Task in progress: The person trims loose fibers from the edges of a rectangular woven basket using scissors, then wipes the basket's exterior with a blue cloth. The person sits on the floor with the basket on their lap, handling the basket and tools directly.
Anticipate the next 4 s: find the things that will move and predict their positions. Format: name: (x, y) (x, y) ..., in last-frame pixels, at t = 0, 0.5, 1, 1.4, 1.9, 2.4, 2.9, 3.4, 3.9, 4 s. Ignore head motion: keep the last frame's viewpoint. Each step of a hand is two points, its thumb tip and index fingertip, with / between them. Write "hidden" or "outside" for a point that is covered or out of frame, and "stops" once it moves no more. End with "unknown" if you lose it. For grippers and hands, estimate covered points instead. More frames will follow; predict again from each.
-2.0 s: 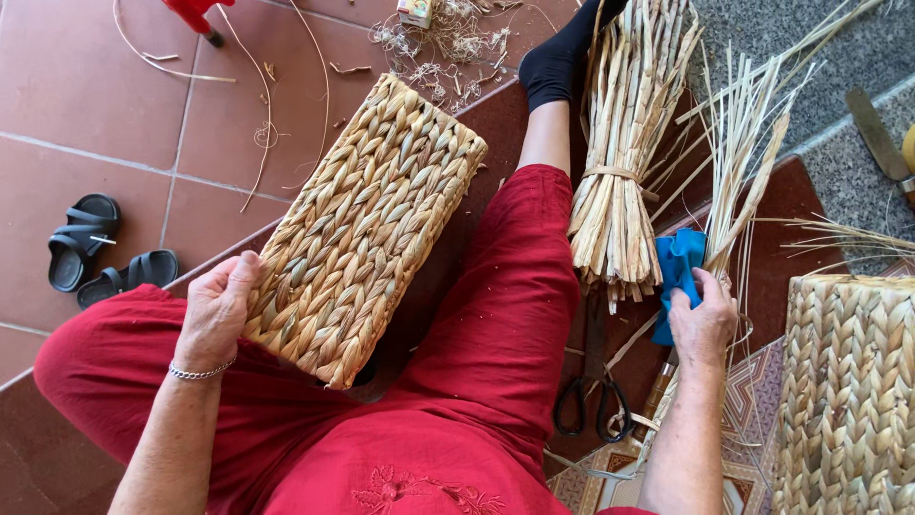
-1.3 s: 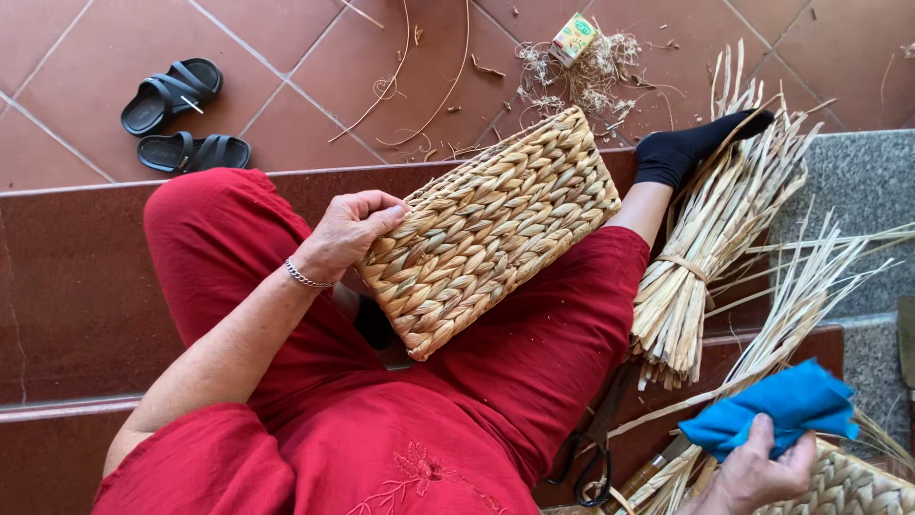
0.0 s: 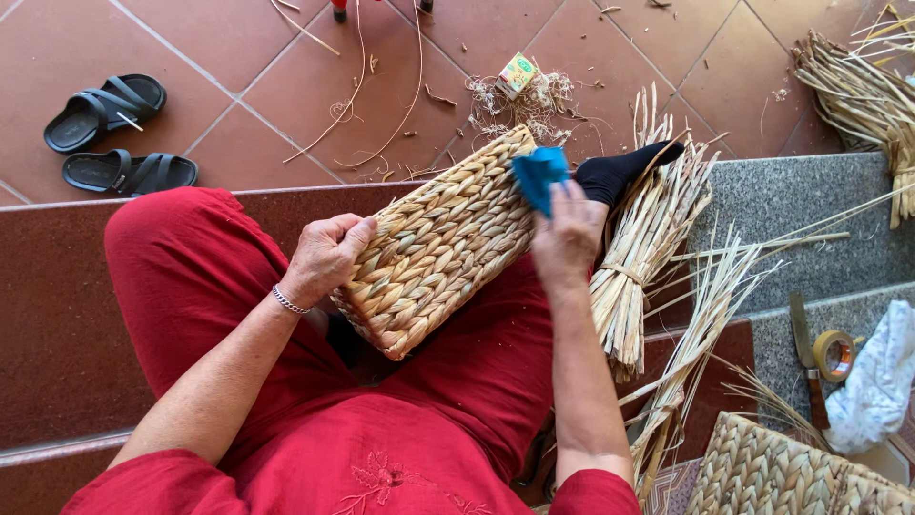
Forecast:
rectangular woven basket: (439, 240) (446, 240) (443, 243) (459, 225) (457, 220) (464, 228) (465, 226) (467, 212) (472, 212) (476, 224)
blue cloth: (540, 176) (556, 162) (520, 158) (387, 329) (415, 318) (480, 224) (532, 144) (565, 104) (541, 166) (556, 179)
left hand: (371, 224)/(375, 235) (376, 222)/(381, 241) (380, 212)/(384, 237) (369, 212)/(373, 230) (351, 229)/(353, 225) (358, 226)/(367, 241) (380, 213)/(385, 229) (395, 170)/(405, 195) (394, 194)/(398, 219) (383, 203)/(388, 232)
right hand: (532, 211)/(542, 183) (545, 194)/(553, 168) (536, 194)/(533, 167) (445, 331)/(423, 309) (472, 325)/(453, 303) (511, 261)/(509, 238) (534, 189)/(541, 151) (559, 138)/(565, 108) (557, 201)/(551, 170) (557, 222)/(558, 189)

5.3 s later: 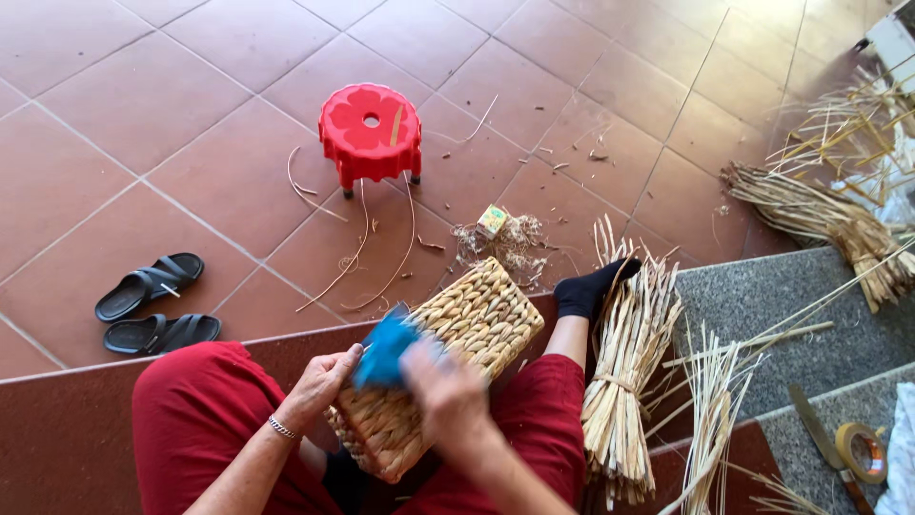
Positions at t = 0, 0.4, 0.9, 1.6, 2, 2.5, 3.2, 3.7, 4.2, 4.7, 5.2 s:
rectangular woven basket: (433, 365) (433, 373) (434, 376) (441, 371) (463, 362) (437, 359) (473, 340) (453, 357) (434, 375) (415, 378) (389, 385)
blue cloth: (387, 351) (512, 295) (507, 296) (442, 385) (598, 313) (500, 356) (397, 394) (443, 362) (490, 346) (498, 341) (484, 316)
left hand: (360, 348)/(373, 368) (359, 363)/(362, 385) (363, 371)/(368, 391) (449, 311)/(436, 315) (440, 321)/(438, 334) (369, 328)/(389, 327) (389, 335)/(400, 347) (392, 338)/(398, 369) (388, 336)/(387, 365) (374, 337)/(377, 366) (362, 368)/(370, 373)
right hand: (438, 371)/(423, 351) (522, 327)/(517, 300) (524, 327)/(516, 307) (474, 416)/(462, 387) (592, 332)/(610, 312) (526, 396)/(521, 366) (460, 415)/(440, 388) (478, 405)/(466, 379) (513, 384)/(509, 358) (507, 386)/(508, 353) (484, 358)/(493, 328)

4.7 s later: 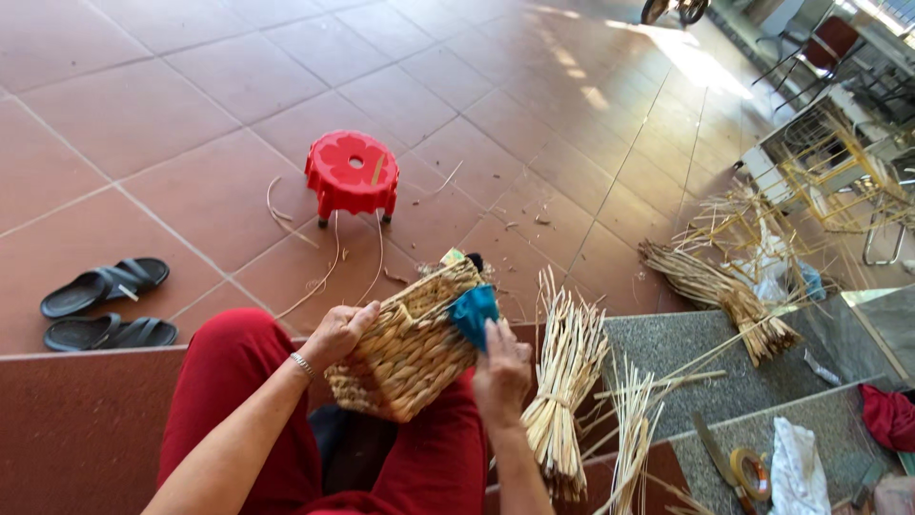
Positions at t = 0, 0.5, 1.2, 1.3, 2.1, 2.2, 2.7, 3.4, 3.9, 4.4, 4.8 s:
rectangular woven basket: (407, 339) (384, 347) (362, 347) (377, 338) (359, 338) (362, 338) (352, 342) (355, 338) (354, 339) (356, 340) (364, 330)
blue cloth: (475, 313) (463, 299) (431, 305) (310, 357) (408, 312) (447, 305) (410, 311) (410, 297) (434, 302) (435, 315) (325, 370)
left hand: (380, 301)/(376, 330) (364, 329)/(367, 338) (310, 307)/(324, 311) (313, 305)/(323, 315) (306, 302)/(324, 311) (308, 300)/(326, 310) (303, 305)/(320, 316) (304, 302)/(320, 307) (303, 302)/(320, 306) (302, 307)/(317, 320) (321, 302)/(316, 301)
right hand: (479, 349)/(482, 321) (460, 334)/(469, 308) (435, 338)/(440, 309) (368, 382)/(352, 353) (432, 353)/(422, 323) (448, 339)/(454, 310) (421, 341)/(419, 315) (417, 334)/(420, 306) (435, 337)/(440, 309) (433, 349)/(436, 322) (371, 393)/(354, 370)

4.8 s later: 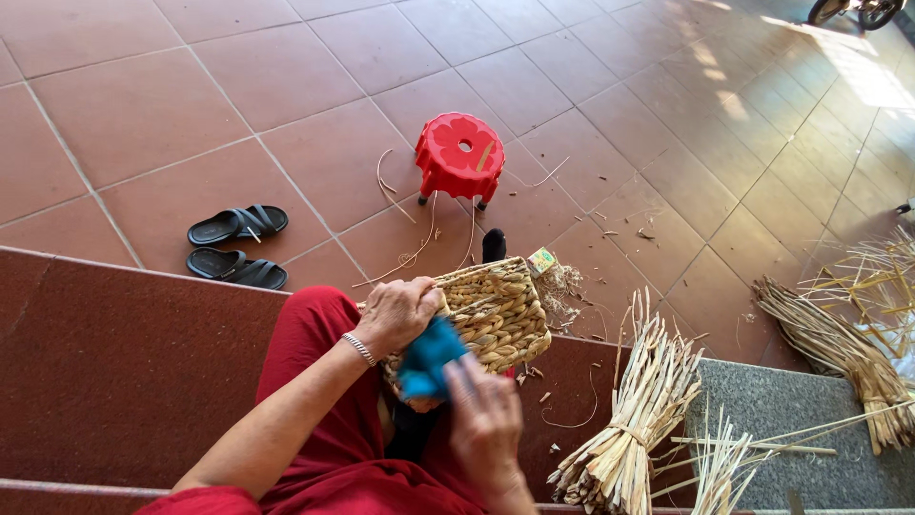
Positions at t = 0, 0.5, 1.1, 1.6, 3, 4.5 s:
blue cloth: (430, 359) (403, 378) (407, 370) (425, 400) (535, 335) (505, 327)
left hand: (435, 290)/(429, 287) (431, 299)/(418, 304) (409, 284)/(411, 305) (424, 294)/(428, 308) (479, 314)/(476, 308) (424, 291)/(424, 308)
right hand: (469, 393)/(458, 367) (456, 403)/(440, 375) (454, 402)/(440, 376) (471, 419)/(457, 392) (531, 367)/(556, 339) (533, 367)/(524, 328)

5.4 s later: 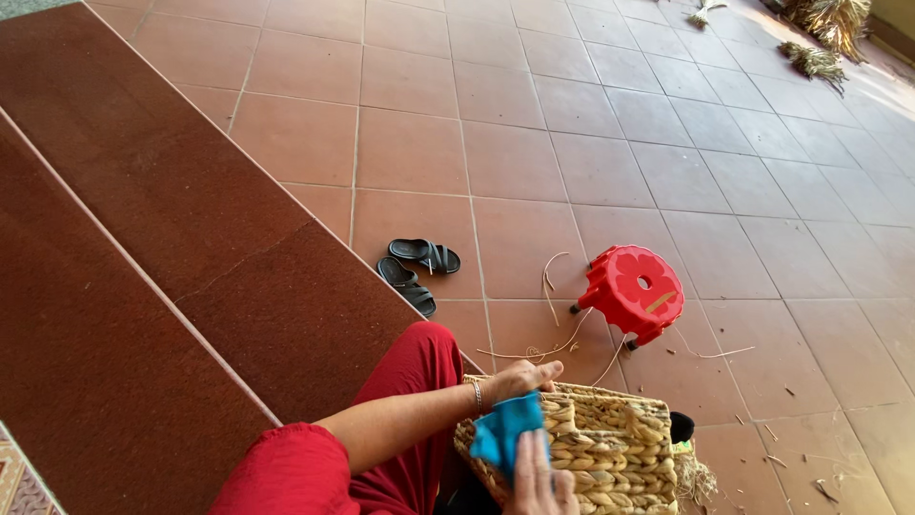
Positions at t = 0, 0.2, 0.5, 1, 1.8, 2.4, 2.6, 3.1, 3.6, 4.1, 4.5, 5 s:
rectangular woven basket: (572, 451) (569, 452) (571, 449) (566, 457) (551, 442) (525, 465) (506, 456) (525, 465) (542, 459) (537, 450) (528, 447) (520, 449)
blue cloth: (508, 432) (614, 440) (544, 440) (631, 469) (498, 512) outside outside outside (565, 498) (460, 466) (559, 430) (635, 428)
left hand: (568, 366)/(553, 406) (577, 406)/(566, 414) (568, 388)/(564, 400) (558, 401)/(558, 412) (511, 384)/(505, 397) (503, 403)/(497, 414) (537, 400)/(525, 410) (536, 403)/(520, 412) (489, 388)/(476, 406) (491, 400)/(463, 414) (492, 387)/(470, 414) (501, 382)/(488, 415)
right hand: (535, 460)/(542, 428) (626, 461)/(644, 434) (571, 471)/(578, 444) outside/(647, 492) outside outside outside outside outside/(586, 507) (500, 503)/(496, 465) (564, 477)/(576, 448) (621, 448)/(644, 429)

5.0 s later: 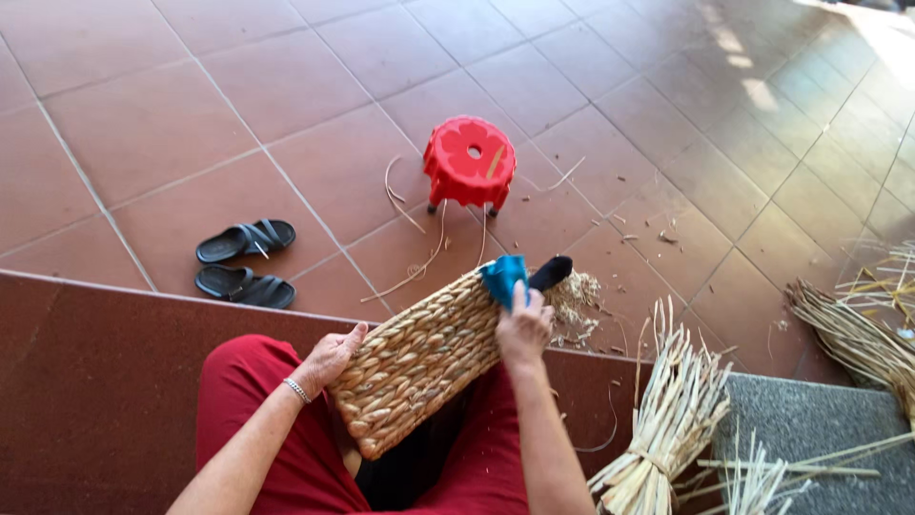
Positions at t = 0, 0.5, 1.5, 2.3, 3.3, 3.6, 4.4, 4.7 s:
rectangular woven basket: (422, 360) (418, 354) (424, 339) (430, 335) (435, 338) (421, 350) (424, 345) (445, 338)
blue cloth: (505, 280) (492, 288) (357, 422) (414, 381) (377, 396) (487, 303) (476, 302) (365, 373)
left hand: (371, 317)/(379, 351) (365, 312)/(385, 333) (379, 325)/(370, 355) (365, 318)/(362, 347) (376, 331)/(374, 360) (374, 335)/(377, 364) (343, 320)/(360, 341) (353, 350)/(350, 325)
right hand: (502, 303)/(512, 277) (500, 316)/(498, 295) (402, 428)/(384, 408) (460, 404)/(439, 379) (429, 404)/(412, 379) (509, 334)/(497, 305) (493, 344)/(486, 313) (383, 405)/(374, 367)

